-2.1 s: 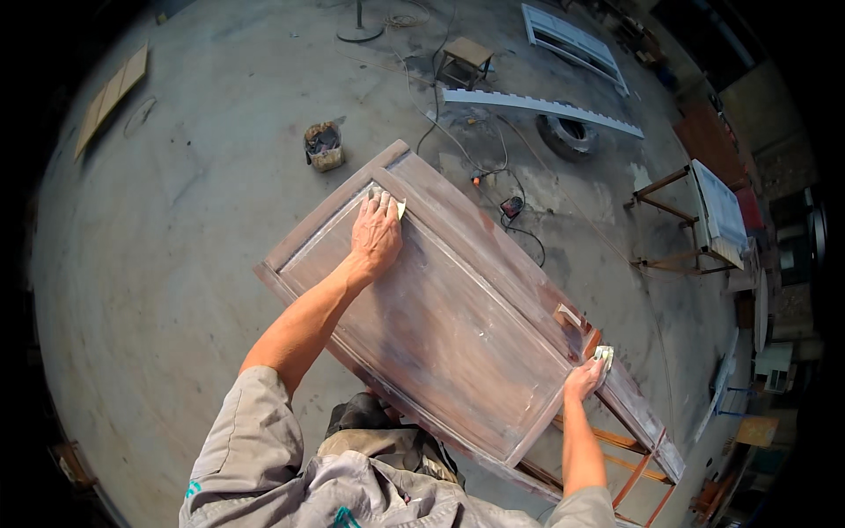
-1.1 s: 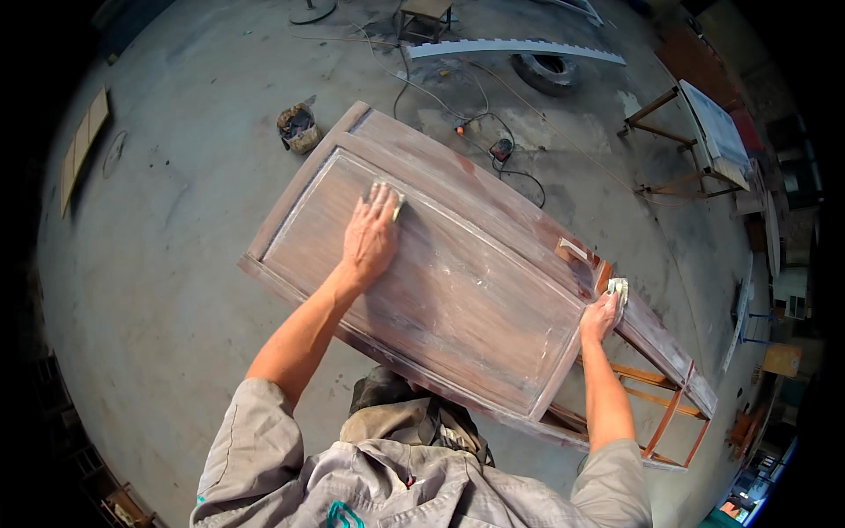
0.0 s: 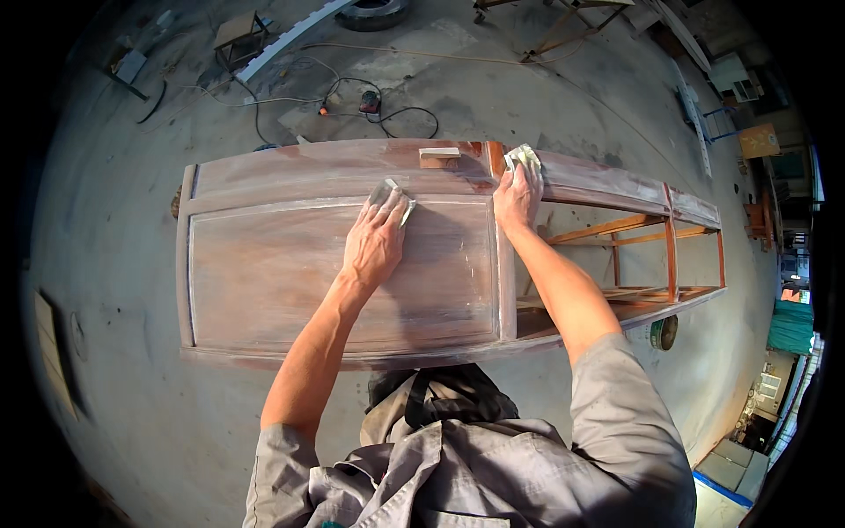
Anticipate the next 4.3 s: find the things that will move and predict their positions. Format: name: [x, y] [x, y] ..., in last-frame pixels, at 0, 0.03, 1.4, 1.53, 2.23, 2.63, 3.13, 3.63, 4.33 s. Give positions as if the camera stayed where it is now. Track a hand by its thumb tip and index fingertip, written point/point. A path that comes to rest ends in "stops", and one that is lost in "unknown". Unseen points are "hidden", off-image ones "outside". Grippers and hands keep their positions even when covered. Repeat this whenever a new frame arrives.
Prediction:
grey folded sandpaper: [392, 197] [377, 196] [211, 304] stops
white and yellow sanding pad: [524, 161] [528, 164] [513, 181] [461, 175] [406, 172] [423, 178] [503, 186] [407, 179] [510, 221]
left hand: [394, 227]/[399, 199] [373, 228]/[376, 200] [214, 309]/[205, 300] stops
right hand: [510, 174]/[517, 165] [510, 175]/[517, 167] [492, 203]/[496, 180] [456, 204]/[460, 179] [399, 200]/[402, 175] [418, 209]/[416, 184] [494, 214]/[486, 189] [421, 212]/[410, 187] [495, 240]/[497, 213]

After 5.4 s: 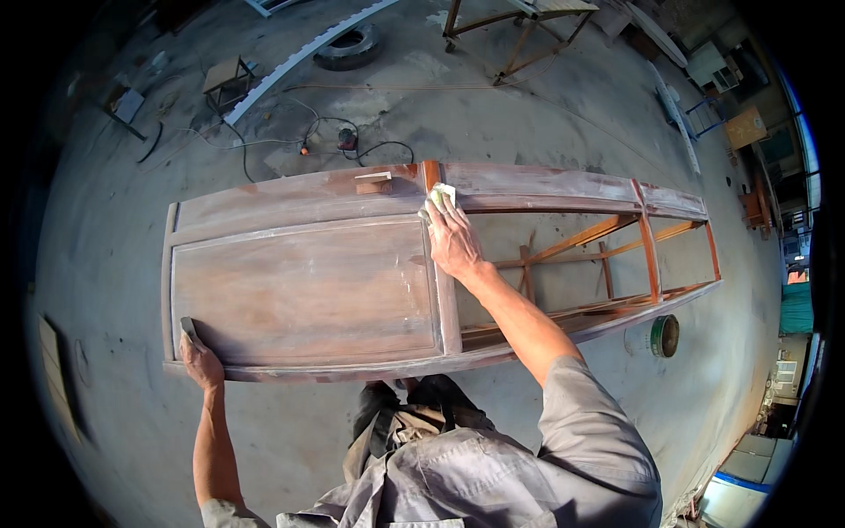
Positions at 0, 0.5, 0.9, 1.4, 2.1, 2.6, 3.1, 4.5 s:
white and yellow sanding pad: [440, 199] [433, 200] [435, 189] [438, 169] [431, 178] [438, 185] [445, 302] [452, 349]
right hand: [430, 234]/[431, 207] [423, 220]/[424, 197] [427, 205]/[428, 184] [430, 194]/[431, 176] [428, 197]/[424, 176] [442, 217]/[432, 197] [465, 332]/[441, 311] [456, 381]/[454, 356]

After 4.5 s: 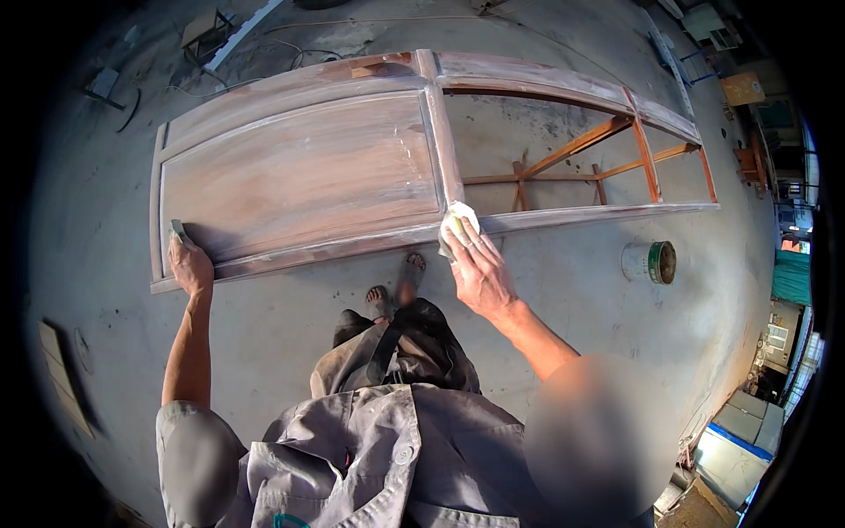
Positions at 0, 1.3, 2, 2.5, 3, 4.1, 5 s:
grey folded sandpaper: [177, 230] [177, 225] [379, 158] [355, 164] [343, 172] [315, 171] [486, 152]
white and yellow sanding pad: [458, 222] [437, 218] [579, 203] [554, 209] [590, 203] [623, 205] [649, 203]
left hand: [185, 236]/[177, 230] [185, 231]/[179, 224] [378, 180]/[369, 160] [360, 180]/[348, 164] [350, 183]/[341, 166] [320, 187]/[306, 174] [449, 182]/[445, 158]
right hand: [465, 259]/[462, 227] [433, 251]/[443, 222] [572, 223]/[579, 208] [553, 236]/[558, 213] [587, 231]/[586, 214] [619, 222]/[623, 210] [646, 224]/[646, 211]

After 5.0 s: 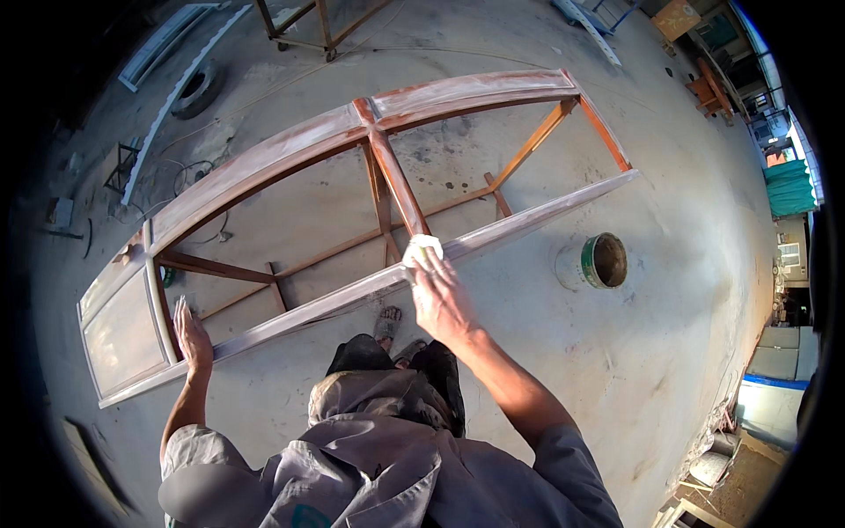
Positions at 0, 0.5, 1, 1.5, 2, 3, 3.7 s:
grey folded sandpaper: [206, 282] [267, 251] [240, 195] [195, 217] [194, 217] [206, 223] [259, 200]
white and yellow sanding pad: [422, 251] [479, 190] [507, 187] stops
left hand: [193, 317]/[184, 300] [264, 254]/[271, 252] [239, 215]/[227, 191] [197, 225]/[191, 219] [201, 223]/[189, 217] [206, 234]/[187, 223] [250, 214]/[235, 194]
right hand: [419, 286]/[421, 264] [473, 207]/[472, 200] [509, 186]/[514, 192] [516, 189]/[521, 195] stops

